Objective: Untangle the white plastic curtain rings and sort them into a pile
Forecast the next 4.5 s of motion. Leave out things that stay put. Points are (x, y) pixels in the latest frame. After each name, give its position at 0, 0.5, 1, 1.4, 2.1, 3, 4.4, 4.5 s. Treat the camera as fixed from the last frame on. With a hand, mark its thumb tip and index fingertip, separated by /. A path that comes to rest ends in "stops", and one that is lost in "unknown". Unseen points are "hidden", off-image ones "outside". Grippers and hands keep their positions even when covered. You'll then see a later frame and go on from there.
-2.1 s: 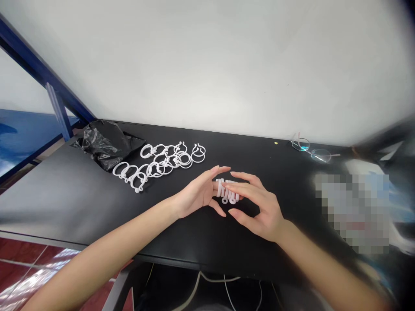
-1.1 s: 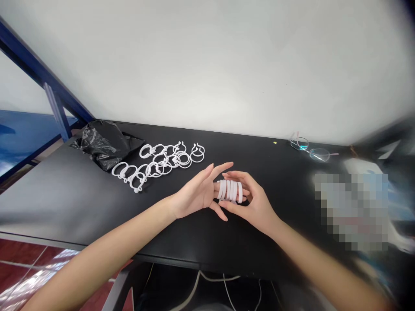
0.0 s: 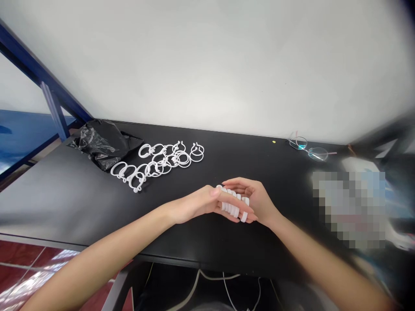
stacked bunch of white curtain rings: (233, 204) (237, 200) (238, 200) (233, 192) (239, 197) (225, 191) (220, 201) (219, 200)
left hand: (224, 184)/(260, 218) (248, 264)/(263, 225) (251, 248)/(265, 223) (235, 223)/(259, 215) (242, 218)/(234, 196) (216, 192)/(226, 188) (222, 198)/(233, 186) (218, 197)/(231, 183)
right hand: (227, 197)/(223, 187) (239, 176)/(216, 185) (232, 186)/(223, 183) (245, 192)/(223, 187) (239, 197)/(236, 192) (217, 211)/(224, 198) (225, 201)/(227, 209) (226, 198)/(229, 206)

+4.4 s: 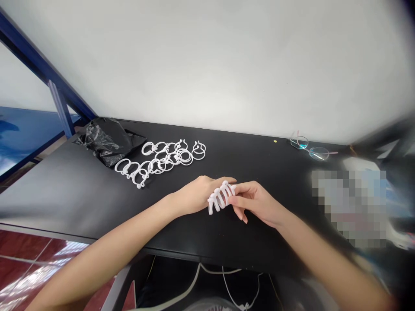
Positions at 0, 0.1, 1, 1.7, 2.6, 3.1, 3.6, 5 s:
stacked bunch of white curtain rings: (221, 197) (220, 196) (221, 199) (223, 194) (235, 191) (232, 189) (236, 183) (246, 170)
pile of white curtain rings: (162, 160) (162, 160) (162, 160) (162, 160) (162, 160) (162, 160) (162, 160) (173, 158)
left hand: (223, 194)/(234, 183) (219, 194)/(233, 180) (231, 201)/(238, 194) (226, 198)/(227, 195) (230, 188)/(219, 196) (224, 192)/(232, 177) (223, 183)/(215, 192) (165, 151)/(167, 138)
right hand: (227, 197)/(228, 205) (227, 194)/(230, 202) (236, 201)/(244, 228) (222, 201)/(220, 214) (235, 194)/(238, 220) (217, 205)/(219, 202) (228, 188)/(226, 200) (236, 175)/(228, 180)

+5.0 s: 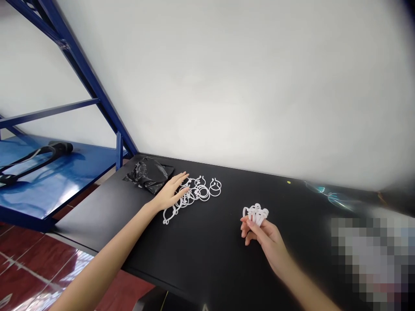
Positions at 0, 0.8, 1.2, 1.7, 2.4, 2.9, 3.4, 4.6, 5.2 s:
stacked bunch of white curtain rings: (256, 214) (265, 206) (241, 205) hidden hidden hidden hidden hidden hidden
pile of white curtain rings: (192, 194) (240, 206) (237, 200) (237, 203) (242, 201) (243, 200) (240, 198) stops
white plastic curtain ring: hidden hidden hidden hidden hidden hidden hidden (243, 217) (231, 210)
left hand: (187, 188)/(189, 175) (244, 193)/(247, 185) (222, 181)/(228, 181) (225, 233)/(225, 192) (229, 200)/(229, 193) (239, 234)/(236, 216) (233, 212)/(231, 210) (247, 233)/(253, 211) (239, 221)/(238, 206)
right hand: (247, 219)/(240, 222) (253, 208)/(252, 218) (235, 208)/(238, 215) (254, 207)/(259, 189) (254, 211)/(254, 206) (267, 224)/(263, 216) (263, 208)/(259, 210) (254, 225)/(249, 216) (253, 223)/(247, 214)

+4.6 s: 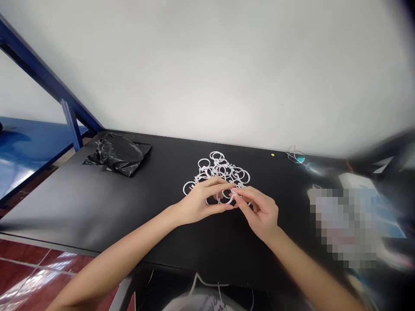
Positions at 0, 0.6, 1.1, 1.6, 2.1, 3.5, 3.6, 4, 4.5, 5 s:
white plastic curtain ring: (226, 196) (212, 189) (179, 178) (156, 170) stops
white plastic curtain ring: (190, 188) (190, 188) (190, 188) (191, 186) hidden (178, 171) (178, 171) stops
white plastic curtain ring: hidden hidden (199, 194) (199, 194) (199, 194) (199, 194) (199, 194) (200, 196) (218, 194) (219, 192)
left hand: (231, 209)/(238, 187) (222, 197)/(222, 182) (179, 170)/(180, 164) (189, 182)/(190, 185) (219, 189)/(225, 185) (190, 169)/(184, 168) (197, 178)/(193, 178) (200, 189)/(200, 191) (223, 191)/(220, 191) (226, 198)/(226, 183)
right hand: (238, 200)/(233, 192) (237, 198)/(231, 191) (234, 195)/(227, 192) (235, 195)/(227, 194) (232, 198)/(228, 196) (236, 199)/(229, 197) (236, 199)/(229, 197) (235, 200)/(229, 198) (226, 205)/(225, 197) (229, 196)/(224, 202)

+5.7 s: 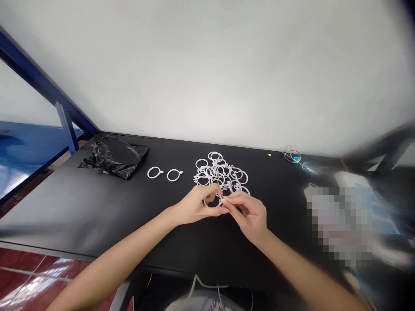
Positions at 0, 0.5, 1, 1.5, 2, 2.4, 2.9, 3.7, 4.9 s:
white plastic curtain ring: (174, 175) (174, 175) (174, 175) (174, 175) (174, 175) (174, 175) (170, 177) (165, 175) (165, 175)
white plastic curtain ring: (213, 200) (183, 179) (165, 166) (162, 168) stops
white plastic curtain ring: (211, 202) (211, 202) (211, 202) (211, 202) (211, 202) (211, 202) (213, 203) (219, 195) (213, 199)
left hand: (228, 211)/(220, 201) (176, 157)/(174, 157) (173, 159)/(173, 159) (200, 186)/(204, 186) (205, 180)/(206, 183) (208, 188)/(207, 168) (199, 173)/(196, 159) (210, 190)/(215, 173) (216, 190)/(222, 194)
right hand: (226, 204)/(222, 204) (230, 197)/(228, 190) (232, 196)/(227, 194) (232, 196)/(228, 194) (232, 196)/(228, 195) (232, 195)/(228, 194) (214, 214)/(208, 210) (224, 199)/(224, 202) (223, 203)/(221, 201)

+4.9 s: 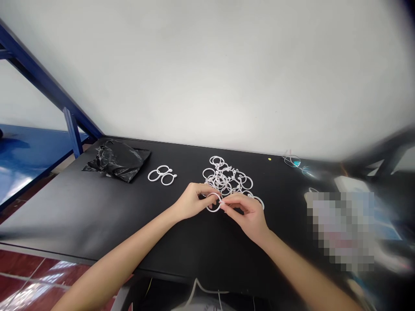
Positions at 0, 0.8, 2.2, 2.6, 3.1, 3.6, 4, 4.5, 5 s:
white plastic curtain ring: (214, 202) (171, 169) (160, 167) stops
white plastic curtain ring: hidden (201, 200) (208, 206) (211, 216) (221, 208) (223, 203) (225, 207) (228, 205) (222, 202)
white plastic curtain ring: hidden (207, 190) (211, 198) (213, 200) (214, 197) (212, 196) (209, 192) (211, 198) hidden
left hand: (217, 194)/(223, 198) (182, 169)/(175, 173) (209, 196)/(211, 191) (215, 195)/(214, 192) (213, 193)/(212, 190) (211, 190)/(211, 189) (207, 187)/(207, 184) (218, 197)/(219, 190) (226, 210)/(230, 196)
right hand: (224, 206)/(222, 205) (229, 204)/(226, 195) (219, 211)/(213, 205) (218, 211)/(213, 209) (228, 200)/(221, 200) (230, 199)/(224, 200) (232, 198)/(225, 200) (230, 197)/(231, 201) (230, 202)/(229, 194)

